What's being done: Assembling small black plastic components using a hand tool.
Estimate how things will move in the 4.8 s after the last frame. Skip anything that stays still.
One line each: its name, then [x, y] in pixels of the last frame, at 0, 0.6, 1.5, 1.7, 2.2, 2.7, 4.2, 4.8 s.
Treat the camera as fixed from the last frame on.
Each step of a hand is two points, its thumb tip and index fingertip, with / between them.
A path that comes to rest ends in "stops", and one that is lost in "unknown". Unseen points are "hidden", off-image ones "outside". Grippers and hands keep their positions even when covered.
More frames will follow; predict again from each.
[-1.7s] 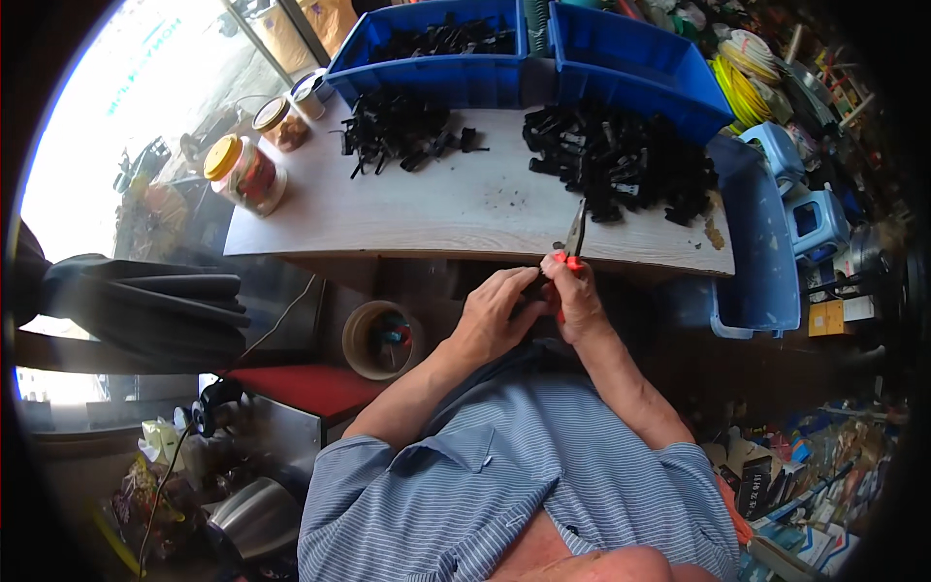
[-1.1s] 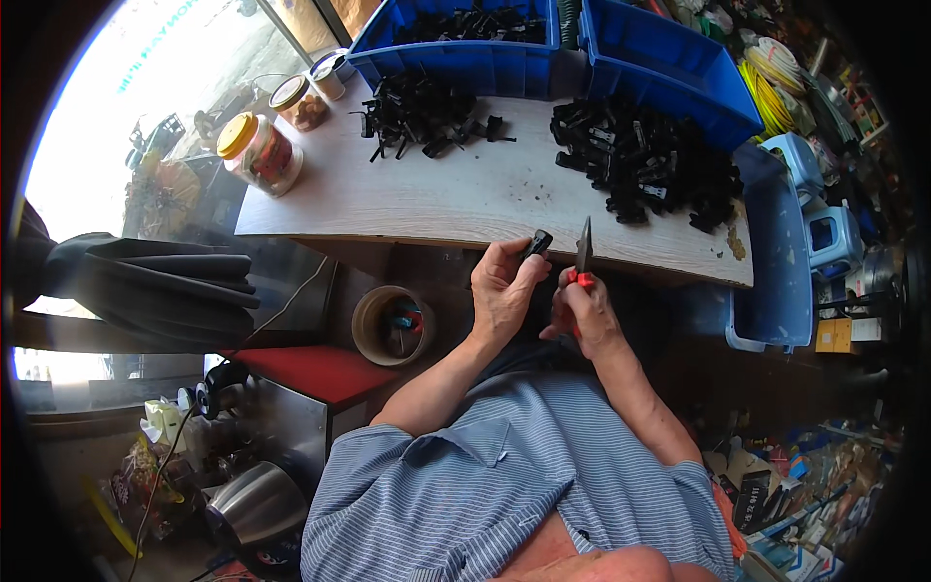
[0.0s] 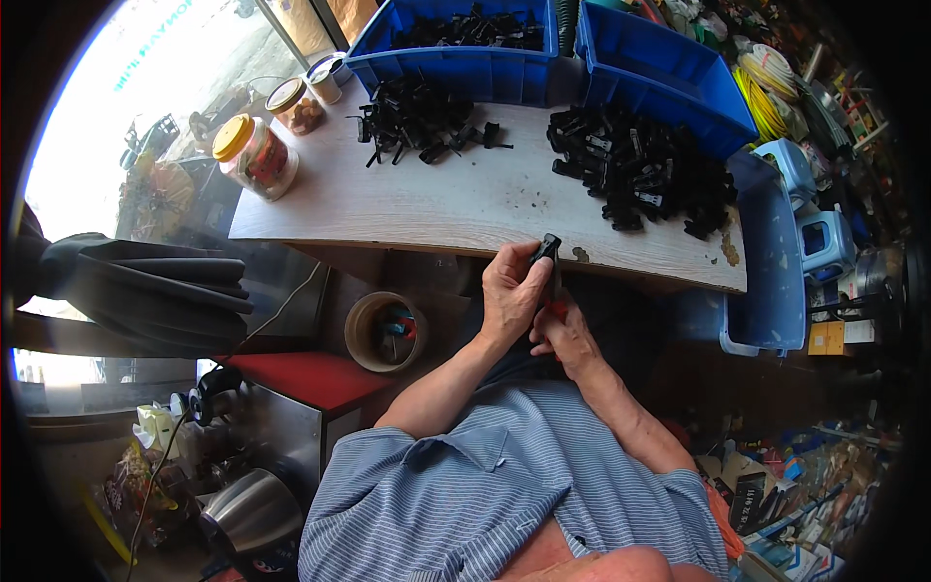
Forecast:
red-handled needle-nose pliers: [557, 295] [587, 284] [597, 295] [597, 295] [613, 271] [618, 277] [605, 289] [620, 270]
small black plastic component: [547, 249] [588, 208] hidden hidden hidden hidden hidden hidden
small black plastic component: [464, 137] [464, 137] [480, 125] [477, 123] [586, 259] [582, 275] [578, 302] [583, 291]
left hand: [546, 259]/[541, 248] [595, 219]/[590, 205] [477, 144]/[481, 138] [476, 136]/[484, 129] [572, 232]/[570, 224] [576, 251]/[574, 242] [576, 281]/[574, 290] [574, 304]/[584, 272]
right hand: [539, 314]/[537, 300] [565, 298]/[563, 295] [581, 305]/[574, 305] [579, 307]/[573, 305] [582, 272]/[579, 277] [591, 279]/[591, 278] [582, 294]/[586, 300] [598, 269]/[593, 276]

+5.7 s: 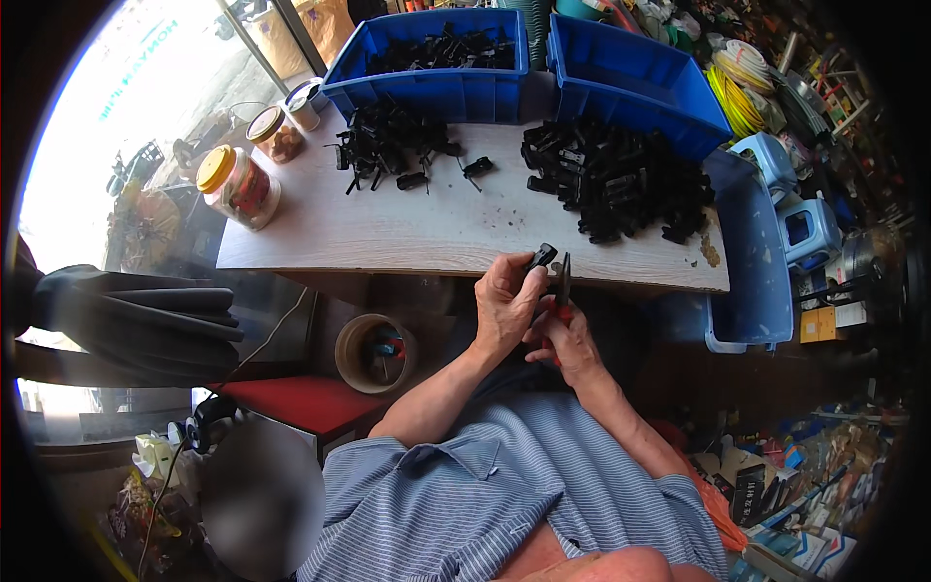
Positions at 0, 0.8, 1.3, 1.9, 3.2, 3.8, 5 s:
red-handled needle-nose pliers: [563, 301] [563, 301] [560, 304] [560, 307] [590, 303] [607, 294] [582, 299]
small black plastic component: [477, 167] [477, 167] [477, 167] [477, 167] [474, 161] [567, 295] [556, 319]
left hand: [539, 270]/[534, 259] [550, 268]/[544, 259] [553, 268]/[546, 262] [555, 269]/[549, 263] [484, 177]/[488, 159] [562, 291]/[565, 277] [553, 298]/[559, 303]
right hand: [544, 314]/[538, 306] [540, 312]/[536, 305] [539, 310]/[533, 306] [537, 312]/[534, 304] [573, 311]/[568, 315] [582, 299]/[576, 290] [561, 313]/[560, 307]

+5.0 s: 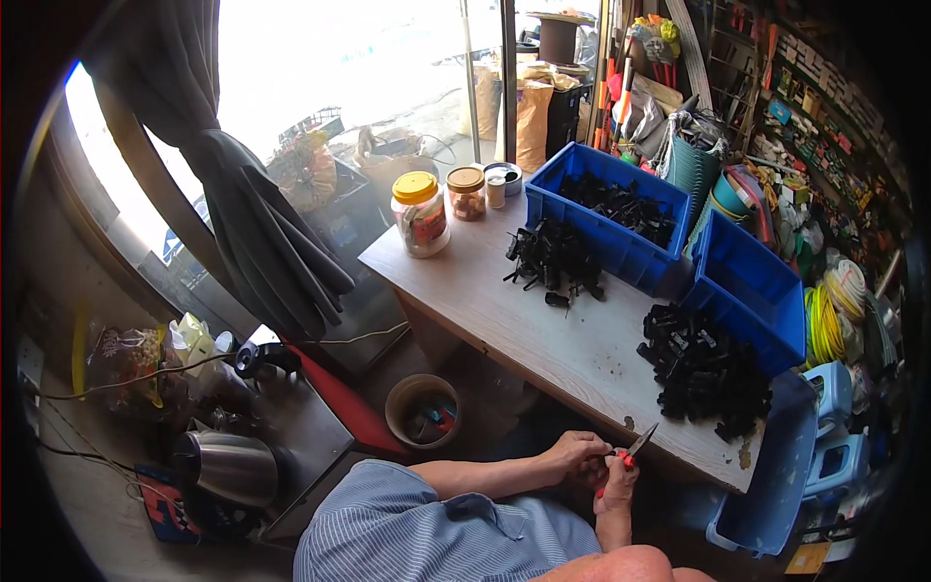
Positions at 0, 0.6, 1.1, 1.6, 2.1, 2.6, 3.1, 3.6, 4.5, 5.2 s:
red-handled needle-nose pliers: [628, 454] [626, 452] [635, 455] [635, 445] [628, 449] [607, 450] [601, 452] [616, 452] [632, 461] [633, 450]
small black plastic component: [602, 460] [600, 456] [605, 461] [598, 448] [603, 421] [615, 410] [617, 413] [636, 416] hidden hidden
small black plastic component: [557, 300] [557, 300] [557, 300] [557, 300] [557, 300] [557, 300] [557, 300] [557, 300] [551, 298] [592, 405]
left hand: [607, 443]/[608, 450] [607, 445]/[605, 452] [611, 443]/[613, 450] [593, 462]/[610, 436] [597, 430]/[599, 419] [611, 417]/[611, 406] [614, 420]/[612, 409] [633, 423]/[630, 411] [566, 319]/[561, 307] [600, 396]/[593, 402]
right hand: [607, 458]/[609, 453] [606, 453]/[607, 455] [616, 452]/[616, 458] [616, 439]/[615, 446] [612, 449]/[606, 451] [586, 452]/[586, 442] [581, 454]/[585, 443] [594, 453]/[588, 454] [618, 461]/[612, 460] [615, 446]/[609, 451]

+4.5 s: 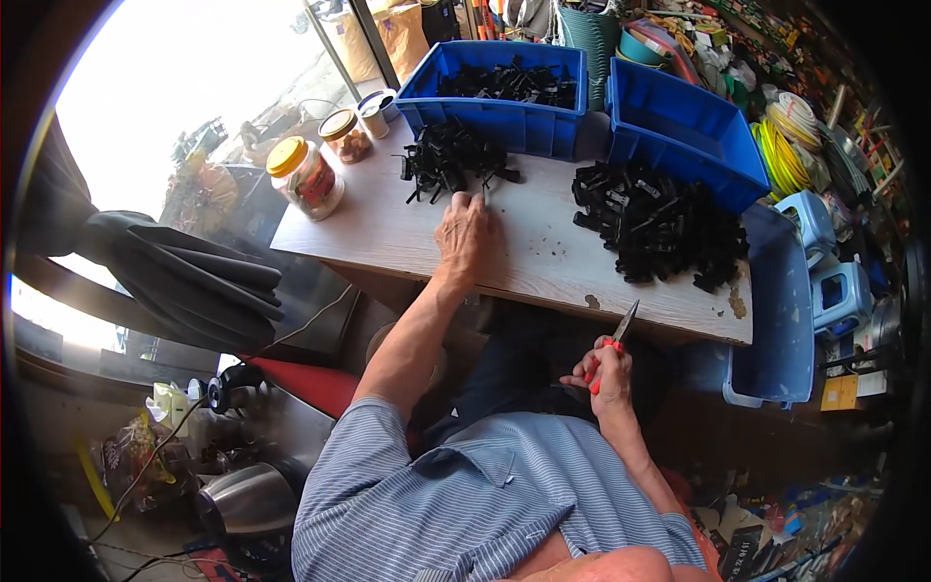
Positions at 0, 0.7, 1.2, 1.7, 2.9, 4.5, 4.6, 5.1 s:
red-handled needle-nose pliers: [615, 340] [610, 330] [607, 332] [611, 333] [620, 329] [579, 339] stops
small black plastic component: [464, 201] [545, 297] [574, 330] [582, 347] [576, 344] [576, 295] stops
left hand: [490, 216]/[480, 206] [551, 284]/[547, 292] [569, 306]/[574, 300] [581, 326]/[586, 334] [574, 356]/[585, 322] [576, 304]/[573, 293] [577, 304]/[573, 294] [580, 308]/[575, 301]
right hand: [601, 346]/[594, 345] [589, 332]/[585, 339] [587, 336]/[588, 326] [592, 340]/[592, 335] [601, 326]/[601, 330] [560, 347]/[562, 339] [560, 347]/[562, 339] [562, 355]/[555, 356]

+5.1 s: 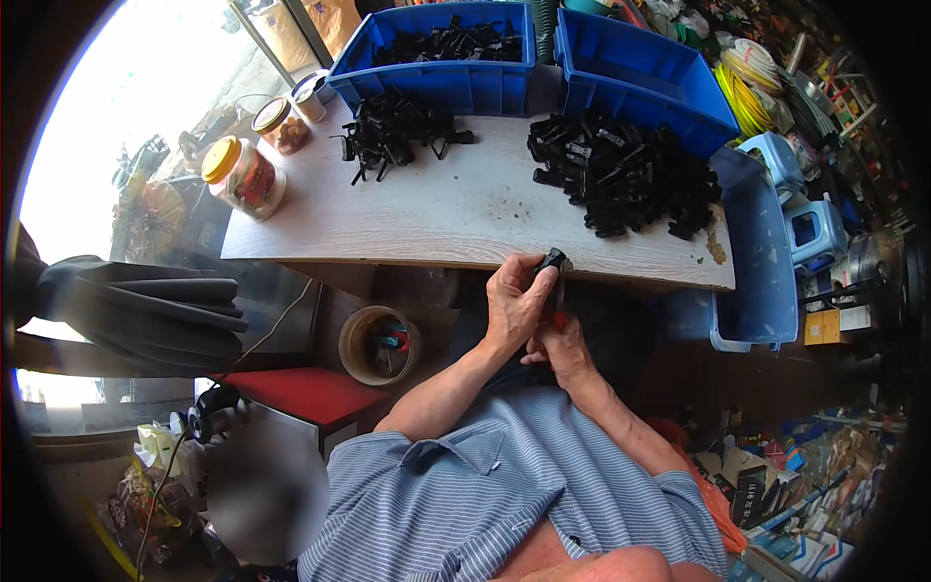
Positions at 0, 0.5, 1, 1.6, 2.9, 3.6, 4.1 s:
red-handled needle-nose pliers: [559, 307] [558, 306] [560, 308] [576, 306] [581, 306] [594, 299] [586, 310]
small black plastic component: [551, 262] [550, 260] [552, 263] [596, 198] hidden hidden hidden
small black plastic component: [463, 138] [463, 138] [463, 138] [463, 138] [481, 161] stops
small black plastic component: hidden hidden hidden hidden hidden [531, 237] [549, 318]
left hand: [552, 271]/[546, 263] [553, 268]/[545, 260] [554, 270]/[547, 262] [600, 206]/[592, 197] [461, 168]/[466, 149] [532, 238]/[529, 235] [552, 303]/[553, 307]
right hand: [539, 322]/[532, 323] [542, 318]/[535, 307] [538, 316]/[533, 316] [560, 313]/[556, 314] [566, 311]/[560, 319] [573, 302]/[567, 304] [564, 318]/[562, 308]

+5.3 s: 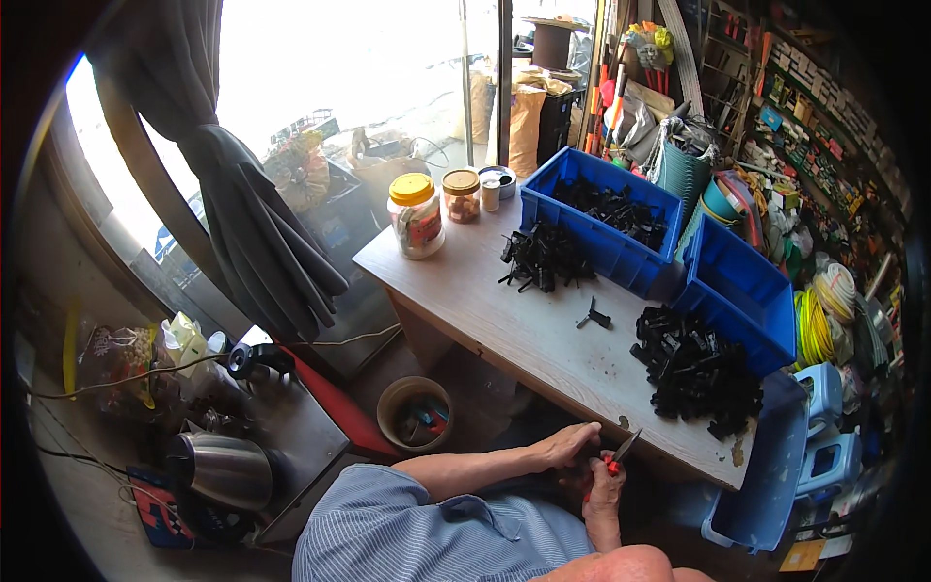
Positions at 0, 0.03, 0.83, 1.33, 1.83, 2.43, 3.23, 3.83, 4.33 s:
red-handled needle-nose pliers: [614, 460] [614, 459] [613, 458] [614, 463] [612, 456] [616, 456] [601, 445] [594, 452] [594, 454]
small black plastic component: [591, 451] [590, 451] [588, 462] [588, 466] [577, 460] [592, 461] [605, 403] [607, 414] [607, 416]
left hand: [596, 422]/[595, 445] [595, 421]/[594, 444] [597, 445]/[592, 455] [595, 449]/[595, 458] [570, 470]/[591, 448] [586, 464]/[593, 449] [603, 408]/[606, 402] [605, 419]/[606, 412] [605, 420]/[604, 412]
right hand: [596, 458]/[601, 450] [596, 458]/[601, 450] [594, 458]/[596, 457] [595, 461]/[596, 468] [597, 450]/[593, 455] [609, 451]/[604, 451] [582, 447]/[582, 437] [579, 455]/[577, 448] [577, 459]/[574, 454]

